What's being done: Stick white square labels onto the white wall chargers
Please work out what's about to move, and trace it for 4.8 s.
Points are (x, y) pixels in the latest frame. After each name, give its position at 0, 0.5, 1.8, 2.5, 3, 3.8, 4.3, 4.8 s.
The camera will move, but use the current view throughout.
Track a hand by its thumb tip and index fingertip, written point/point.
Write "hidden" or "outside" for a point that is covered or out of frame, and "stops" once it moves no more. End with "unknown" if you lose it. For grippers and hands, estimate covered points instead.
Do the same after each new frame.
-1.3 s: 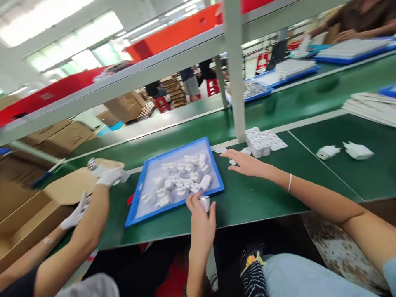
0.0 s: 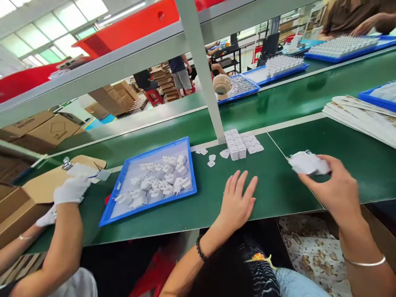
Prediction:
pair of white wall chargers: (308, 163) (245, 200) (169, 231) (139, 250) (139, 253) (142, 253) (145, 251) (148, 249)
white square label: (211, 163) (211, 163) (202, 176) (169, 228) (172, 228) stops
left hand: (252, 197)/(257, 178) (254, 201)/(246, 182) (200, 218)/(194, 204) (192, 228)/(178, 211) (191, 228)/(180, 213) (190, 228)/(182, 214) (191, 228)/(183, 214) (194, 227)/(185, 213)
right hand: (303, 172)/(316, 156) (253, 210)/(246, 185) (201, 174)/(205, 178) (174, 227)/(186, 221) (176, 230)/(188, 221) (177, 233)/(193, 223) stops

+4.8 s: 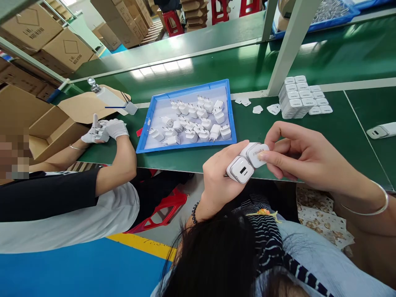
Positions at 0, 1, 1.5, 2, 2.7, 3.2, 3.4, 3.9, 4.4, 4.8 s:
pair of white wall chargers: (246, 163) (247, 164) (246, 164) (247, 162) (251, 166) (245, 169) (250, 172) (254, 179) (241, 165) (247, 160)
white square label: (258, 154) (258, 157) (257, 157) (256, 155) (261, 158) (254, 164) (258, 170) (263, 178) (248, 160) (254, 155)
white square label: (257, 109) (257, 109) (257, 109) (257, 109) (257, 109) (257, 109) (257, 109) (256, 109) (246, 120) (259, 137)
left hand: (255, 164)/(253, 146) (259, 170)/(254, 148) (255, 167)/(253, 148) (259, 167)/(254, 147) (260, 170)/(258, 151) (262, 177)/(254, 155) (267, 181)/(260, 162) (270, 193)/(262, 172) (254, 170)/(245, 156) (260, 164)/(249, 149)
right hand: (255, 161)/(275, 156) (258, 165)/(273, 161) (253, 165)/(273, 160) (254, 158)/(278, 145) (248, 169)/(248, 152) (249, 173)/(252, 160) (247, 138)/(252, 154) (255, 116)/(252, 109) (247, 119)/(245, 122) (254, 144)/(253, 134)

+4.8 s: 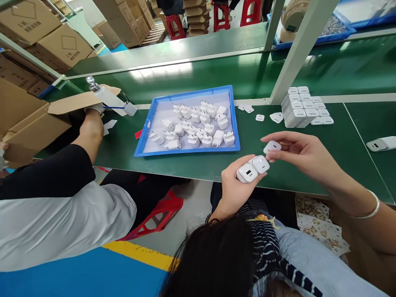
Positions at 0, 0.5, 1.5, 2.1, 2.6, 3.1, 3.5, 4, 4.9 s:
pair of white wall chargers: (253, 169) (255, 167) (261, 163) (258, 162) (258, 163) (261, 164) (261, 166) (259, 163) (264, 168)
white square label: (260, 164) (264, 161) (273, 152) (267, 151) (267, 153) (269, 154) (269, 156) (268, 153) (274, 164)
white square label: (272, 148) (266, 161) (265, 172) (258, 170) (257, 171) (259, 173) (260, 174) (256, 170) (255, 174)
left hand: (267, 174)/(256, 158) (272, 172)/(259, 153) (274, 167)/(269, 150) (269, 165)/(265, 149) (267, 165)/(264, 150) (266, 164)/(265, 150) (267, 166)/(265, 151) (268, 166)/(264, 150) (272, 170)/(270, 156)
right hand: (264, 154)/(262, 143) (267, 161)/(274, 158) (269, 174)/(277, 180) (263, 169)/(274, 177) (257, 171)/(278, 180) (263, 169)/(283, 183) (263, 171)/(284, 184) (263, 167)/(280, 180) (245, 181)/(246, 155)

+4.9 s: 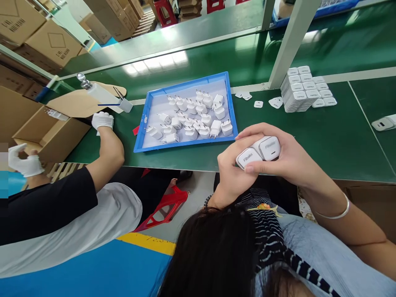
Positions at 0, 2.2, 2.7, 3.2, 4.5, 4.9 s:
pair of white wall chargers: hidden outside outside outside (235, 152) (225, 159)
right hand: (240, 167)/(241, 141) (304, 135)/(292, 141) (353, 114)/(352, 114) (391, 112)/(385, 108) (249, 103)/(248, 101) (252, 105)/(254, 104)

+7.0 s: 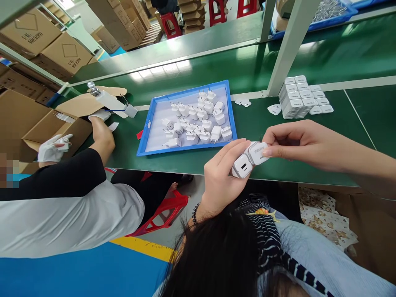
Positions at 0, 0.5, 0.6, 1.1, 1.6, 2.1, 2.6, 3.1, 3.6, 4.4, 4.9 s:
pair of white wall chargers: (248, 161) (250, 162) (250, 162) (249, 162) (251, 164) (244, 166) (239, 161) (238, 160) (237, 156) (244, 161) (246, 162)
white square label: (259, 153) (261, 154) (262, 154) (260, 155) (261, 158) (255, 162) (245, 157) (243, 157) (244, 148) hidden hidden
white square label: (274, 109) (274, 109) (274, 109) (274, 109) (274, 109) (274, 109) (271, 109) (269, 109) (238, 164) (240, 165) (243, 167)
left hand: (254, 162)/(254, 147) (253, 163)/(256, 148) (253, 163)/(257, 148) (257, 165)/(257, 149) (268, 173)/(260, 152) (265, 173)/(255, 156) (251, 164)/(242, 155) (250, 165)/(242, 156) (253, 160)/(242, 145) (252, 159)/(252, 148) (252, 160)/(255, 152)
right hand: (258, 155)/(275, 159) (257, 157)/(276, 159) (257, 157)/(277, 160) (252, 155)/(279, 162) (249, 172)/(247, 151) (250, 160)/(243, 155) (262, 116)/(258, 117) (258, 107)/(265, 108) (244, 165)/(250, 170) (241, 163)/(256, 170) (246, 163)/(264, 169)

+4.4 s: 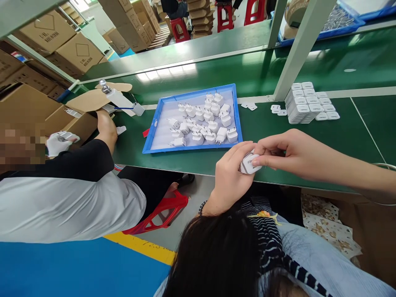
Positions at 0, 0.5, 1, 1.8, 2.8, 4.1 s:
pair of white wall chargers: (251, 161) (253, 163) (253, 164) (254, 168) (262, 166) (245, 144)
white square label: hidden hidden hidden hidden (272, 161) (252, 140)
white square label: (251, 163) (253, 165) (252, 167) (253, 170) (255, 168) (238, 147)
left hand: (259, 160)/(260, 149) (259, 161)/(263, 152) (266, 164)/(263, 153) (270, 168)/(264, 157) (278, 172)/(272, 158) (256, 148)/(251, 136)
right hand: (250, 162)/(263, 170) (253, 163)/(271, 169) (255, 163)/(278, 171) (255, 168)/(280, 171) (245, 177)/(241, 160) (285, 140)/(269, 146)

